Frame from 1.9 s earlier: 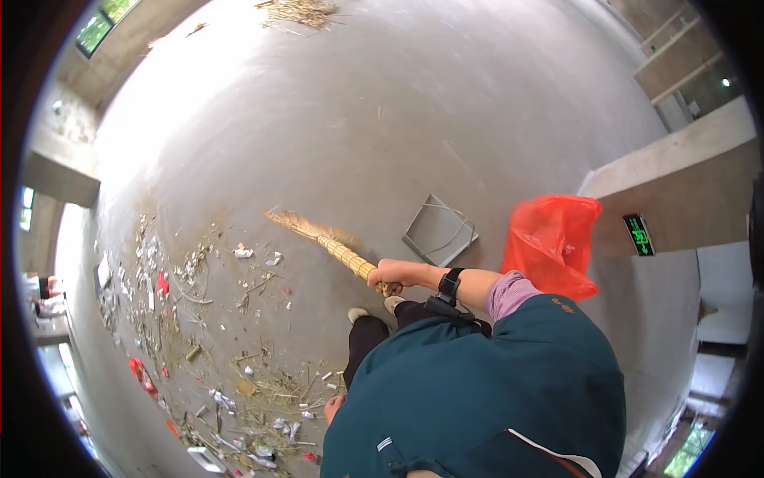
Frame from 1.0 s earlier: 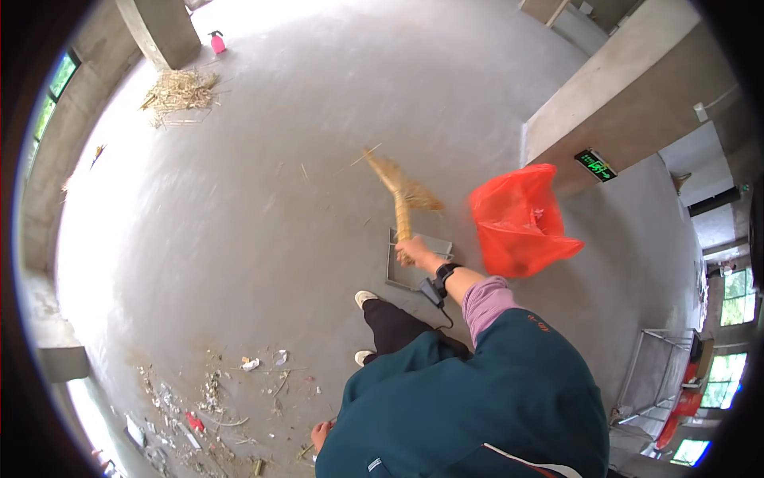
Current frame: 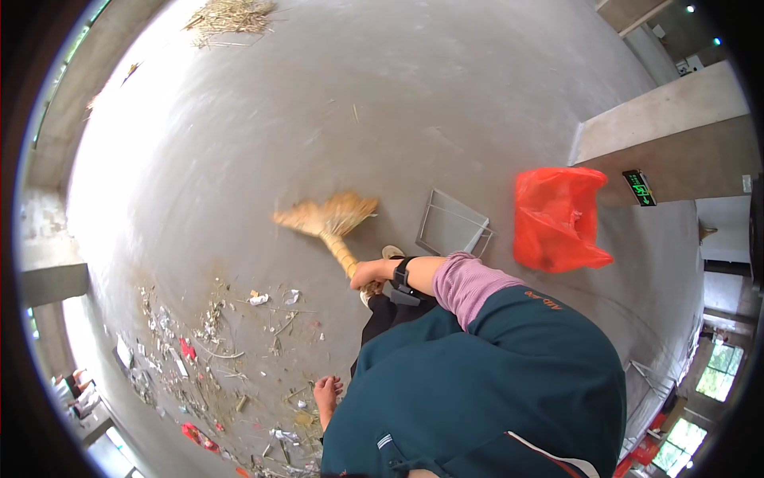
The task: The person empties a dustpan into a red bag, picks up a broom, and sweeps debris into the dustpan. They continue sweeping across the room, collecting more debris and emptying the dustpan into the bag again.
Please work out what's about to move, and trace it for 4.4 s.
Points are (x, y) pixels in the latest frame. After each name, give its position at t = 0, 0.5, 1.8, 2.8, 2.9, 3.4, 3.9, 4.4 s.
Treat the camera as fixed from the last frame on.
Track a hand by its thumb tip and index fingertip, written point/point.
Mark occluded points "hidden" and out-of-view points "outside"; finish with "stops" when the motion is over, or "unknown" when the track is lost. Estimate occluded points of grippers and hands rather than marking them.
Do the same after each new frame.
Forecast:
straw broom: (330, 234) (280, 276) (346, 106) (408, 19) (436, 14) (518, 27) (571, 57) (580, 73)
left hand: (330, 377)/(333, 376) (330, 388)/(331, 389) (311, 240)/(315, 245) (336, 82)/(337, 89) (354, 69)/(354, 76) (390, 35)/(387, 41) (433, 2)/(431, 7) (481, 12)/(478, 16)
right hand: (356, 286)/(360, 283) (341, 302)/(345, 302) (354, 162)/(360, 168) (431, 47)/(431, 57) (453, 40)/(453, 49) (507, 33)/(504, 38) (558, 54)/(558, 58) (558, 57)/(557, 59)

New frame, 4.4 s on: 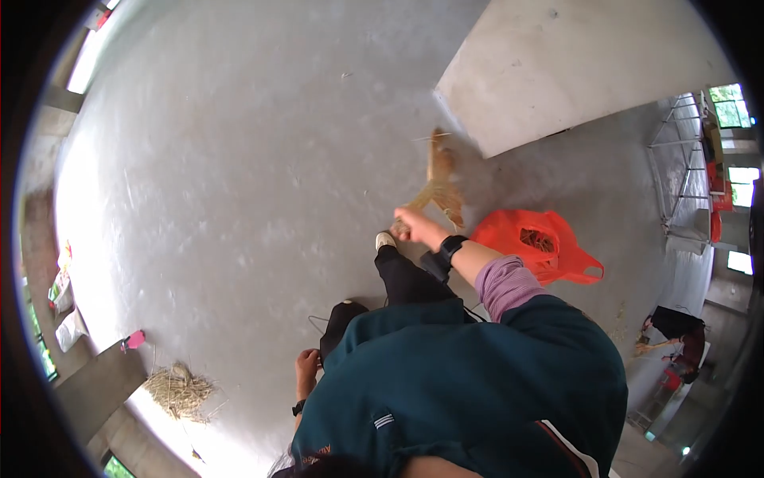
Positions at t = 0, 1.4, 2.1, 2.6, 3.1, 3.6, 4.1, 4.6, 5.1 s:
straw broom: (434, 186) (361, 100) (365, 37) (317, 87) (248, 136) (264, 19) (236, 51) (231, 195) (251, 285)
left hand: (317, 353)/(319, 350) (297, 267)/(302, 268) (307, 251)/(313, 252) (327, 268)/(332, 268) (301, 263)/(306, 261) (304, 225)/(310, 225) (348, 207)/(353, 206) (390, 253)/(392, 250) (414, 273)/(416, 269)
right hand: (394, 214)/(396, 218) (355, 150)/(360, 153) (386, 65)/(391, 69) (347, 129)/(349, 130) (305, 113)/(313, 113) (285, 33)/(290, 35) (253, 72)/(256, 72) (282, 192)/(286, 189) (281, 226)/(286, 221)

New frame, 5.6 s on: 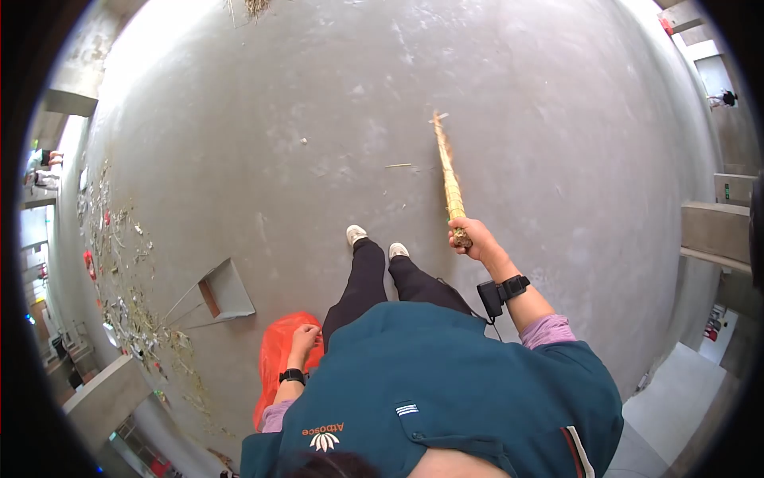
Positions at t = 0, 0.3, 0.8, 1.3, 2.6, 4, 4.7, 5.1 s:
straw broom: (450, 177) (436, 200) (261, 213) (200, 202) (147, 202) (146, 213) (124, 225) (109, 239)
left hand: (317, 328)/(319, 329) (313, 336)/(317, 337) (275, 351)/(280, 350) (254, 338)/(258, 337) (228, 326)/(233, 325) (199, 335)/(201, 334) (167, 334)/(167, 335) (162, 328)/(160, 332)
right hand: (451, 223)/(453, 225) (420, 240)/(423, 240) (266, 246)/(271, 247) (236, 219)/(240, 222) (170, 199)/(174, 201) (153, 216)/(157, 217) (129, 232)/(133, 232) (117, 229)/(119, 230)

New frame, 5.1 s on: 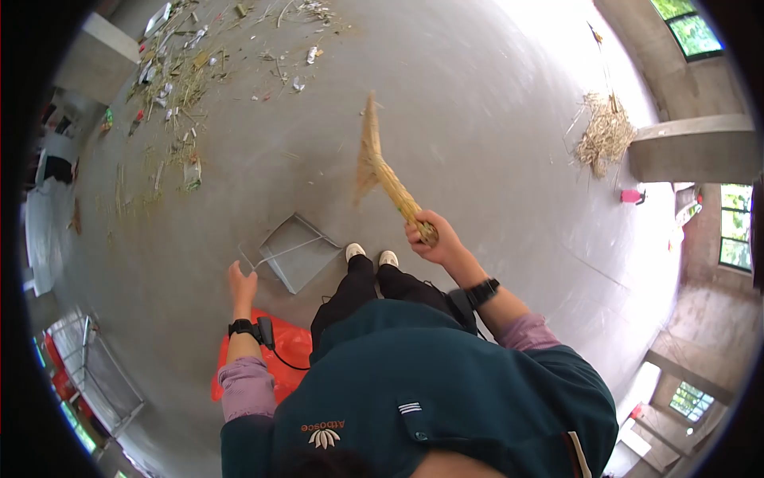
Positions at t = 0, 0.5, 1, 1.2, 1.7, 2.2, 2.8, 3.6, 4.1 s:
straw broom: (377, 164) (355, 181) (335, 134) (382, 145) (466, 193) (478, 169) (365, 50) (496, 72) (408, 20)
gray metal dustpan: (297, 252) (297, 252) (297, 252) (297, 251) (299, 252) (299, 248) (300, 235) (312, 162) (305, 152)
left hand: (249, 272)/(235, 259) (262, 285)/(253, 275) (264, 277)/(256, 263) (262, 277)/(254, 262) (269, 276)/(266, 277) (263, 268)/(261, 275) (248, 245)/(255, 260) (297, 136)/(289, 146) (301, 114)/(295, 120)
right hand: (418, 216)/(415, 220) (355, 200)/(357, 204) (397, 175)/(388, 183) (434, 189)/(426, 195) (485, 207)/(482, 210) (472, 163)/(472, 168) (395, 71)/(394, 77) (476, 88)/(478, 91) (390, 41)/(391, 44)

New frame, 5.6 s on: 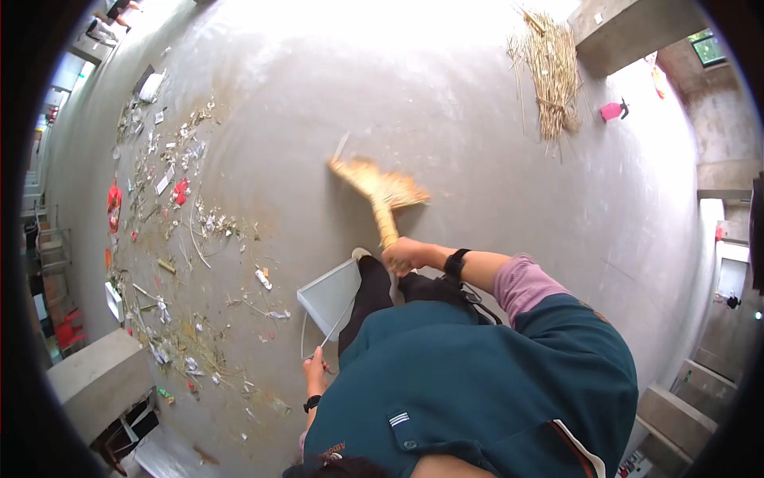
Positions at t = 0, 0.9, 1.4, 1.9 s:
straw broom: (380, 198) (405, 73) (475, 48) (394, 65)
gray metal dustpan: (331, 299) (305, 251) (317, 208) (304, 181)
left hand: (319, 348)/(321, 359) (300, 297)/(302, 311) (301, 269)/(302, 284) (295, 240)/(297, 255)
right hand: (386, 262)/(388, 262) (408, 121)/(410, 125) (455, 62)/(457, 65) (382, 108)/(386, 111)

